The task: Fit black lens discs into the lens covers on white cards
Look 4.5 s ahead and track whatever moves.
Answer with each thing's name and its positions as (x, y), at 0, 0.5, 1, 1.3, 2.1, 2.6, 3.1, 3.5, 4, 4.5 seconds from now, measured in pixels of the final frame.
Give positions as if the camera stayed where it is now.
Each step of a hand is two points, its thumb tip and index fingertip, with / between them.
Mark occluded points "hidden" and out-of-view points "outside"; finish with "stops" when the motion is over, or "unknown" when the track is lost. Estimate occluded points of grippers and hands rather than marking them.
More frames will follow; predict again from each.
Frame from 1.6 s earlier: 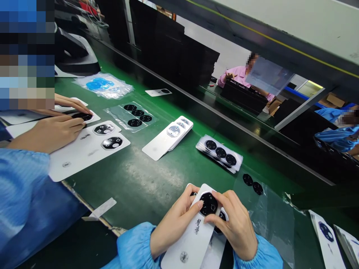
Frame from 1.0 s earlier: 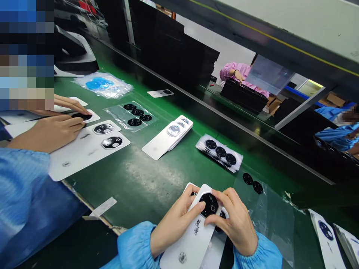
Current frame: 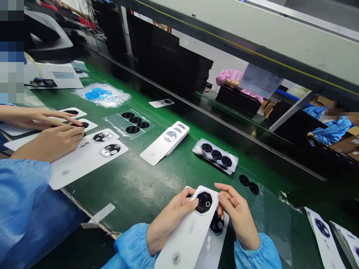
white card with black lens cover: hidden hidden hidden hidden hidden (292, 174) (295, 178) (298, 181) stops
white card with black lens cover: (212, 244) (212, 244) (212, 244) (212, 244) (212, 244) (212, 244) (213, 242) (214, 244) (218, 246) (221, 249)
black lens disc: (254, 188) (254, 188) (254, 188) (254, 188) (254, 188) (254, 188) (254, 188) (257, 191) (258, 191) (261, 193)
left hand: (201, 198)/(202, 198) (212, 210)/(210, 204) (210, 209)/(208, 201) (210, 209)/(208, 196) (215, 183)/(206, 191) (213, 217)/(218, 206) (202, 229)/(220, 206) (205, 233)/(223, 211) (204, 233)/(223, 218) (205, 240)/(224, 219)
right hand: (220, 193)/(215, 187) (220, 196)/(216, 193) (217, 198)/(214, 194) (218, 196)/(214, 192) (224, 220)/(222, 211) (282, 174)/(280, 175) unknown

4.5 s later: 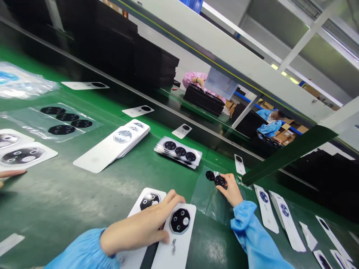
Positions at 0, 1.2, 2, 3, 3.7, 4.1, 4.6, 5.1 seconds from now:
white card with black lens cover: (174, 239) (176, 229) (171, 218) (172, 220) (174, 224) (173, 224) (171, 226) (171, 226)
black lens disc: (220, 181) (223, 184) (204, 193) (205, 194) (197, 186) (196, 186) (177, 201) (176, 199)
left hand: (161, 238)/(184, 212) (178, 214)/(182, 191) (172, 209)/(176, 188) (173, 208)/(177, 188) (175, 212)/(181, 189) stops
right hand: (219, 186)/(218, 176) (228, 190)/(229, 178) (212, 205)/(213, 192) (211, 207)/(212, 193) (204, 200)/(205, 186) (203, 200)/(204, 186) (188, 216)/(186, 198) (187, 215)/(185, 197)

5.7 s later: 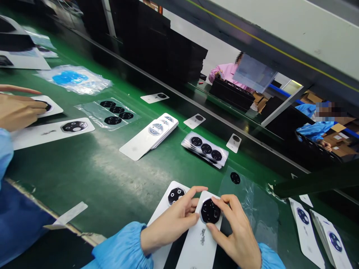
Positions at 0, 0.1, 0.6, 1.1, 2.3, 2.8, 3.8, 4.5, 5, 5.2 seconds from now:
white card with black lens cover: (201, 234) (201, 234) (200, 236) (199, 240) (196, 236) (198, 236) (198, 240) stops
left hand: (203, 217)/(209, 191) (203, 217)/(209, 191) (207, 215)/(210, 194) (211, 206)/(210, 196) (208, 202)/(208, 192) (210, 202)/(207, 192) (216, 222)/(209, 191) (217, 227)/(212, 191) (216, 224)/(209, 188) (214, 222)/(208, 185)
right hand: (213, 220)/(212, 200) (213, 221)/(212, 201) (214, 222)/(212, 202) (214, 224)/(211, 205) (220, 214)/(220, 198) (226, 205)/(218, 203) (228, 208)/(220, 208) (226, 211)/(218, 210) (225, 208)/(219, 210) (220, 213)/(217, 219)

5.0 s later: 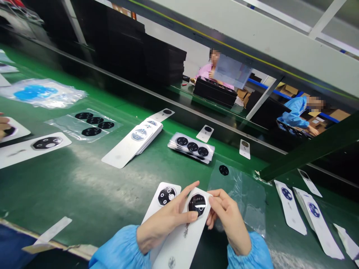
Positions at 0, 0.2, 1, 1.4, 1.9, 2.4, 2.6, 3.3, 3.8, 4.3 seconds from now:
white card with black lens cover: (185, 230) (184, 229) (182, 230) (181, 231) (178, 228) (182, 230) (190, 234) (184, 228) (188, 221) (187, 219)
black lens disc: (197, 205) (197, 206) (196, 205) (195, 206) (194, 206) (195, 207) (196, 211) (190, 201) (196, 194) (196, 192)
left hand: (201, 211)/(197, 183) (199, 210)/(195, 180) (199, 213)/(195, 180) (200, 210)/(197, 181) (192, 208)/(193, 177) (195, 204)/(196, 188) (197, 196)/(190, 205) (197, 187)/(188, 195) (192, 188)/(192, 191) (195, 197)/(198, 187)
right hand: (209, 196)/(206, 200) (205, 201)/(205, 208) (201, 199)/(205, 209) (202, 198)/(205, 210) (194, 210)/(201, 212) (201, 198)/(204, 210) (201, 199)/(208, 211) (201, 200)/(201, 203) (206, 193)/(203, 196) (207, 191)/(204, 193)

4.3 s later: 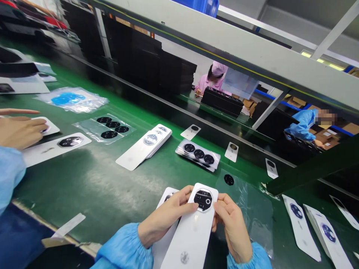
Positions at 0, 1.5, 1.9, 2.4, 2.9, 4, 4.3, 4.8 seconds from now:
white card with black lens cover: (193, 226) (195, 224) (194, 224) (195, 222) (206, 220) (180, 125) (176, 122) (176, 122)
white card with black lens cover: (161, 227) (161, 227) (161, 227) (161, 227) (161, 227) (165, 207) (161, 216) (168, 226)
black lens disc: (203, 200) (203, 197) (202, 198) (201, 197) (202, 197) (180, 122) stops
left hand: (201, 205)/(204, 195) (199, 200)/(199, 187) (200, 202)/(198, 190) (193, 191)/(195, 193) (195, 194)/(196, 192) (168, 225)/(178, 185) (169, 226)/(177, 188) (172, 218)/(184, 197)
right hand: (213, 199)/(210, 202) (210, 198)/(207, 198) (210, 199)/(207, 199) (208, 199)/(205, 196) (203, 198)/(197, 196) (179, 115)/(180, 115) (178, 120)/(178, 121) (182, 222)/(188, 211)

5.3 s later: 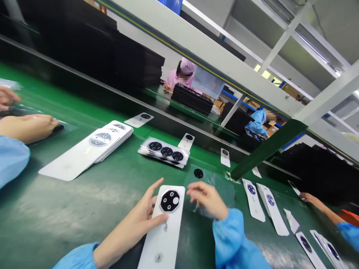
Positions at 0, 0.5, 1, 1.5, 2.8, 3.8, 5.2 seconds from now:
white card with black lens cover: (163, 228) (159, 226) (158, 226) (157, 225) (163, 207) (164, 205) (138, 218)
left hand: (171, 210)/(162, 180) (167, 208)/(156, 180) (163, 211)/(158, 181) (163, 212)/(157, 184) (156, 201)/(155, 187) (155, 200)/(151, 185) (148, 196)/(150, 189)
right hand: (190, 191)/(189, 188) (199, 170)/(199, 168) (199, 178)/(201, 172) stops

